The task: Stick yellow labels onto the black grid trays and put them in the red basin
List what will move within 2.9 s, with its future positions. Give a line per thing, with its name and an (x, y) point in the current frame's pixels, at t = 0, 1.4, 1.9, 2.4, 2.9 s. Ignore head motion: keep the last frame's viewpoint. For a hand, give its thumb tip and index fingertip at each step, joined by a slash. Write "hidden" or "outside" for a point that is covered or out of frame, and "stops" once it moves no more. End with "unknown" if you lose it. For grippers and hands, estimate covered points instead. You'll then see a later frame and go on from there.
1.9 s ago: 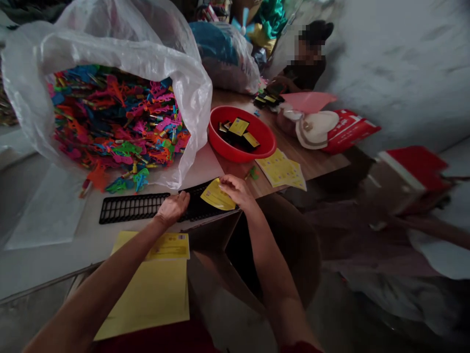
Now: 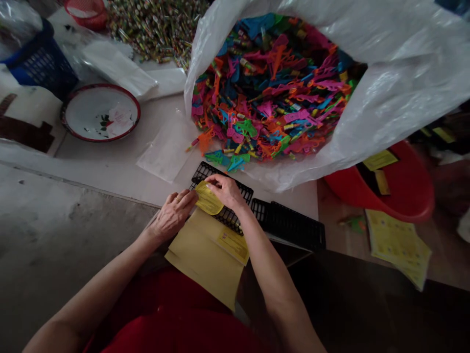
black grid tray: (220, 210) (210, 192) outside (385, 169) (385, 169)
black grid tray: (292, 225) (292, 225) (292, 225) (293, 224) (285, 213)
yellow label: (208, 199) (198, 184) (451, 128) (386, 153) (386, 153)
yellow label: (234, 244) (234, 244) (234, 244) (234, 244) (215, 216)
left hand: (185, 208)/(199, 198) (199, 210)/(220, 192) (218, 208)/(225, 191) (224, 230)/(228, 219) (209, 220)/(207, 219)
right hand: (207, 184)/(203, 183) (207, 214)/(222, 188) outside (267, 222)/(280, 208) (225, 221)/(219, 211)

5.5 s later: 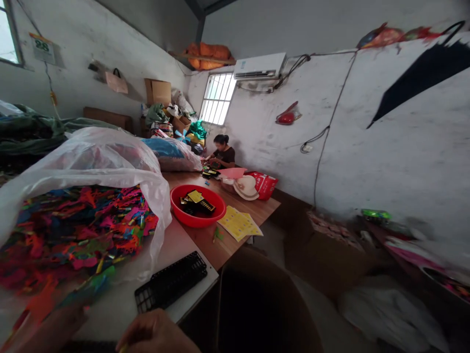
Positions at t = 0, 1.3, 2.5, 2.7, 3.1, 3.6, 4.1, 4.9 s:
black grid tray: (84, 328) (84, 328) outside outside (101, 350) outside (93, 350) (191, 212)
black grid tray: (173, 280) (173, 280) (173, 280) (173, 280) (173, 280) (173, 280) (173, 280) (162, 290)
yellow label: hidden outside outside outside (91, 350) outside outside (190, 211)
left hand: (81, 310)/(89, 308) outside outside outside outside/(76, 344) outside/(73, 345) outside outside
right hand: outside/(116, 345) (74, 334)/(65, 328) (63, 346)/(49, 340) outside/(47, 347) outside outside/(71, 339) outside (154, 311)/(155, 289)

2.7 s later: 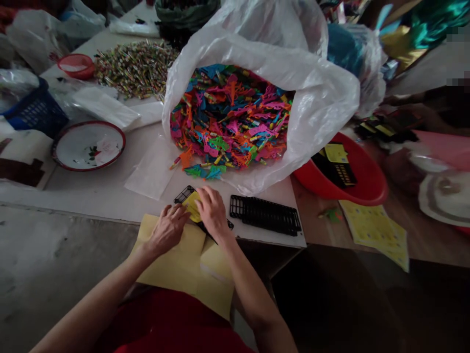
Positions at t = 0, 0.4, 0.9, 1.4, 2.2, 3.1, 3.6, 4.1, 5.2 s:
black grid tray: (202, 211) (207, 209) (204, 209) (201, 204) (330, 167) stops
black grid tray: (265, 213) (265, 213) (265, 213) (265, 213) (256, 214) (216, 207) stops
yellow label sheet: (170, 255) (170, 255) (170, 255) (170, 255) (157, 269) (128, 309) (137, 288) (195, 274) hidden
yellow label: (192, 205) (200, 204) (190, 204) (194, 200) (328, 165) stops
yellow label: hidden hidden hidden hidden hidden hidden (119, 265) (183, 250) (210, 268)
yellow label: hidden hidden hidden hidden hidden hidden (173, 229) (215, 246) hidden
left hand: (180, 220)/(190, 213) (191, 209)/(201, 198) (191, 214)/(198, 197) (186, 209)/(195, 203) (179, 230)/(182, 225) (107, 306)/(112, 307) (127, 223)/(146, 228) (190, 235)/(186, 223) unknown
right hand: (196, 201)/(192, 189) (192, 241)/(193, 217) (191, 210)/(199, 193) (196, 225)/(202, 206) (246, 222)/(251, 208) (160, 350)/(136, 329) (191, 242)/(181, 222) (235, 244)/(238, 231) (227, 260)/(228, 262)

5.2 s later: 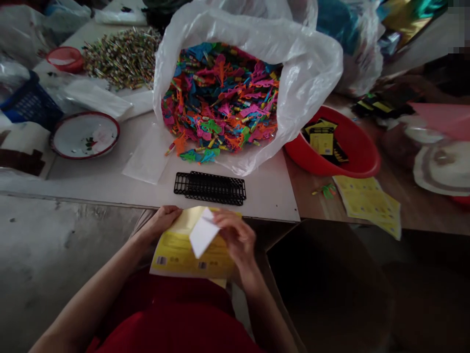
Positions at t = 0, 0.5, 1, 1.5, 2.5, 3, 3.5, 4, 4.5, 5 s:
yellow label: (204, 232) (209, 191) (207, 186) (207, 187) (206, 188) (210, 181) (207, 187) (209, 187) (207, 186) (203, 184)
right hand: (219, 225)/(220, 227) (210, 179)/(205, 176) (202, 173)/(198, 173) (200, 174)/(196, 174) (200, 176)/(196, 175) (204, 170)/(203, 168) (200, 174)/(196, 170) (201, 174)/(197, 169) (202, 173)/(197, 167) (197, 194)/(199, 177)

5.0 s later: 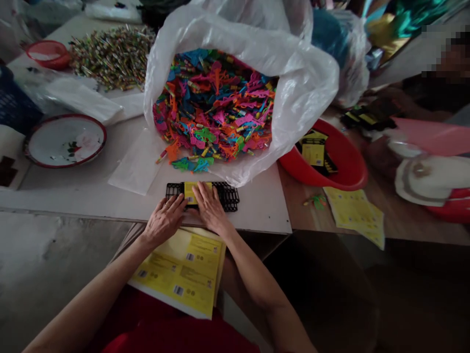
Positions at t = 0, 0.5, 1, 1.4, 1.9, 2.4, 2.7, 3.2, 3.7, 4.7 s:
black grid tray: (204, 195) (203, 194) (200, 199) (204, 187) (209, 182) (215, 176) (392, 109) (322, 152) stops
black grid tray: hidden hidden hidden (190, 198) (207, 188) (170, 198) (142, 206) (150, 200) (164, 192) (166, 200)
black grid tray: hidden hidden hidden (194, 206) (208, 203) (205, 218) (203, 229) stops
yellow label sheet: (180, 270) (180, 270) (180, 270) (180, 270) (180, 270) (180, 270) (180, 270) (177, 264) (182, 264) (191, 263)
yellow label: (195, 193) (198, 190) (193, 196) (202, 185) (206, 180) (211, 173) (394, 110) (318, 142) stops
left hand: (181, 214)/(189, 199) (191, 204)/(194, 187) (187, 211)/(189, 185) (195, 215)/(192, 203) (191, 216)/(190, 206) unknown
right hand: (189, 206)/(192, 187) (201, 206)/(204, 182) (198, 216)/(203, 187) (203, 207)/(215, 182) unknown

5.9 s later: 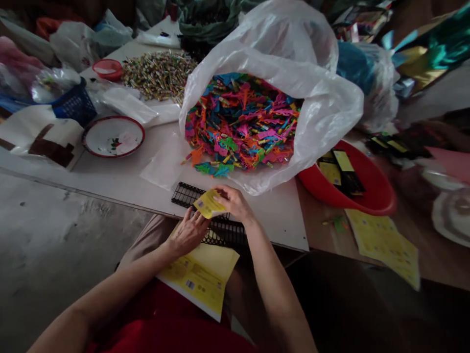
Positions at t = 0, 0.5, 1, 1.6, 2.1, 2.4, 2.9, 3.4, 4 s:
black grid tray: (200, 200) (200, 200) (200, 200) (200, 200) (200, 200) (200, 200) (203, 197) (203, 199) (209, 198)
yellow label: (209, 204) (191, 196) (190, 197) (191, 196) (191, 196) (192, 195) (188, 194) (195, 198) (194, 194)
left hand: (206, 228)/(213, 216) (175, 223)/(180, 216) (171, 215)/(176, 208) (171, 213)/(176, 205) (178, 212)/(182, 199) (179, 213)/(183, 200) (178, 213)/(182, 202) (190, 203)/(196, 188) (188, 203)/(196, 178)
right hand: (215, 199)/(210, 190) (190, 187)/(185, 184) (189, 188)/(183, 186) (190, 187)/(184, 184) (188, 188)/(183, 186) (196, 175)/(191, 169) (183, 200)/(191, 183) (191, 206)/(196, 186) (195, 206)/(198, 181)

